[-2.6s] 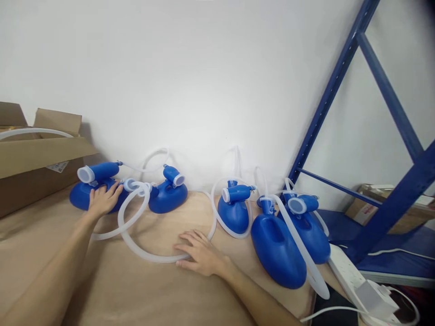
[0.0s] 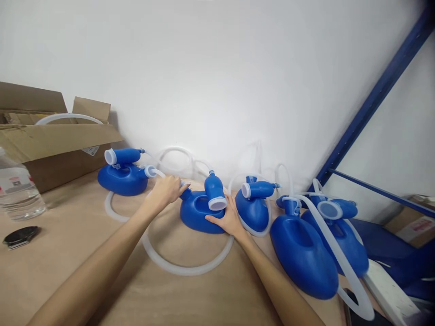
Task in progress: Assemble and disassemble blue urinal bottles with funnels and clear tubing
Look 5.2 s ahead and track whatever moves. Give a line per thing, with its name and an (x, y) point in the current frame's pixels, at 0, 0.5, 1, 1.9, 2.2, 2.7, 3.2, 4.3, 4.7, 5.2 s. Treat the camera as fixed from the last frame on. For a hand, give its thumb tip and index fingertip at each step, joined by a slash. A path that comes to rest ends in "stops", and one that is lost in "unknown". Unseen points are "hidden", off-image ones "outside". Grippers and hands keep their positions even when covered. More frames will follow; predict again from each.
clear tube with connector cap: (186, 270) (190, 283) (179, 272) (227, 296) stops
large white plastic ring: hidden hidden (179, 187) (181, 188) (176, 187) (185, 223) (170, 240) stops
translucent lid with strap: (217, 204) (216, 202) (223, 205) (226, 202) (227, 203) (221, 199) (222, 199) (218, 197) stops
left hand: (188, 183)/(179, 182) (186, 180)/(180, 185) (173, 177)/(168, 179) (190, 193)/(174, 193) (186, 191)/(168, 192) (190, 216)/(185, 217) (189, 197)/(188, 188) (207, 198)/(211, 176) stops
right hand: (206, 216)/(218, 192) (205, 215)/(217, 192) (210, 217)/(220, 192) (211, 216)/(221, 189) (212, 218)/(221, 191) (208, 211)/(220, 187) (213, 206)/(220, 184) (210, 198)/(221, 195) (211, 199)/(221, 196) (208, 197)/(217, 191)

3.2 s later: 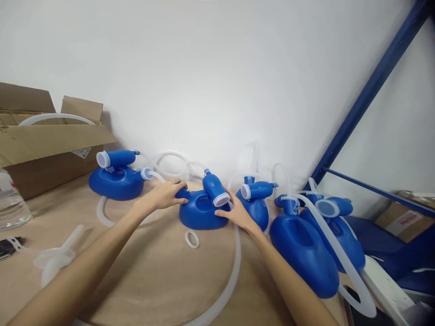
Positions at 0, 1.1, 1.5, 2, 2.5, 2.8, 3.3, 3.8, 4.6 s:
blue urinal bottle: (201, 212) (198, 215) (197, 215) (197, 216) (197, 216) (198, 217) (188, 217) stops
blue funnel cup: (214, 188) (209, 186) stops
translucent lid with strap: (222, 200) (219, 199) (217, 198) (219, 196) (219, 197) (222, 198) (215, 213) (213, 220) (210, 269)
left hand: (188, 199)/(186, 190) (207, 199)/(210, 177) (205, 196)/(208, 176) (206, 196)/(208, 175) (206, 196)/(207, 175) (207, 195)/(207, 174) stops
right hand: (213, 208)/(219, 185) (210, 200)/(221, 196) (212, 201)/(221, 197) (208, 199)/(217, 193) (210, 198)/(220, 194) (210, 197)/(221, 194) (216, 200)/(215, 188) (206, 201)/(207, 198) (211, 198)/(214, 198)

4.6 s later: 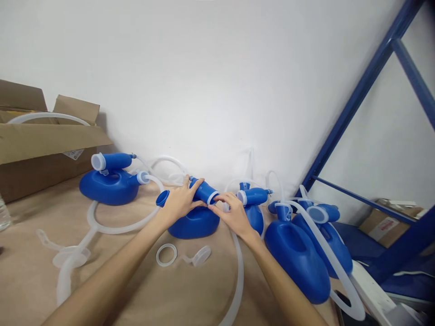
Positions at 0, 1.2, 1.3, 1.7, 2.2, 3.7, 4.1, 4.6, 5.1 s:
blue funnel cup: (205, 192) (202, 192) (206, 195) (207, 194) (207, 194) (232, 191) (238, 193) (239, 194) (243, 216)
clear tube with connector cap: (233, 310) (233, 310) (233, 310) (234, 310) (235, 312) (231, 310) (227, 311) (227, 308) (242, 300)
small white plastic ring: (213, 198) (210, 252) stops
left hand: (204, 201)/(202, 178) (198, 202)/(201, 180) (200, 203)/(203, 180) (192, 195)/(193, 180) (195, 183)/(189, 174) (212, 192)/(215, 179) (222, 198)/(217, 189) (221, 195)/(212, 204) (200, 183)/(196, 179)
right hand: (209, 204)/(212, 204) (205, 204)/(217, 192) (203, 206)/(215, 185) (208, 206)/(210, 186) (209, 205)/(211, 188) (236, 192)/(241, 170) (243, 201)/(249, 170) (244, 190)/(249, 165) (240, 226)/(230, 199)

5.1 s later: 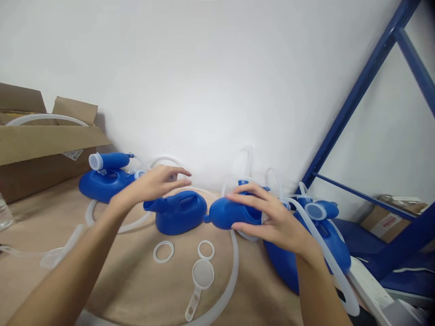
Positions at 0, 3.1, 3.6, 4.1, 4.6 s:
blue urinal bottle: (107, 185) (107, 185) (114, 182) (118, 189) (122, 195)
clear tube with connector cap: (127, 227) (127, 227) (128, 216) (86, 208) (23, 197)
blue urinal bottle: (179, 213) (200, 211) stops
blue funnel cup: (233, 213) (203, 190) (203, 190) (199, 186) (203, 187)
left hand: (194, 181)/(191, 177) (136, 211)/(128, 208) (147, 177)/(136, 172) unknown
right hand: (230, 223)/(221, 197) (204, 217)/(202, 190) (222, 204)/(217, 185) (185, 196)/(179, 183) (135, 167)/(140, 152)

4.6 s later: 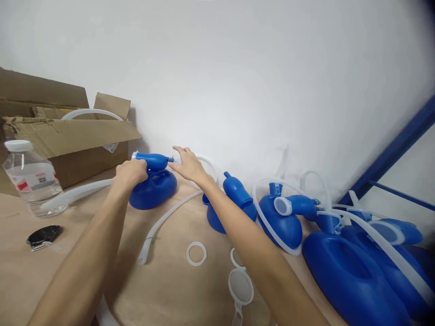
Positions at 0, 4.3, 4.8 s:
blue funnel cup: (153, 162) (152, 159) (166, 133)
clear tube with connector cap: (78, 193) (123, 238) (123, 238)
left hand: (147, 178)/(145, 176) (142, 174)/(131, 173) (144, 176)/(137, 170)
right hand: (168, 163)/(172, 147) (149, 172)/(154, 154) (156, 142)/(170, 129)

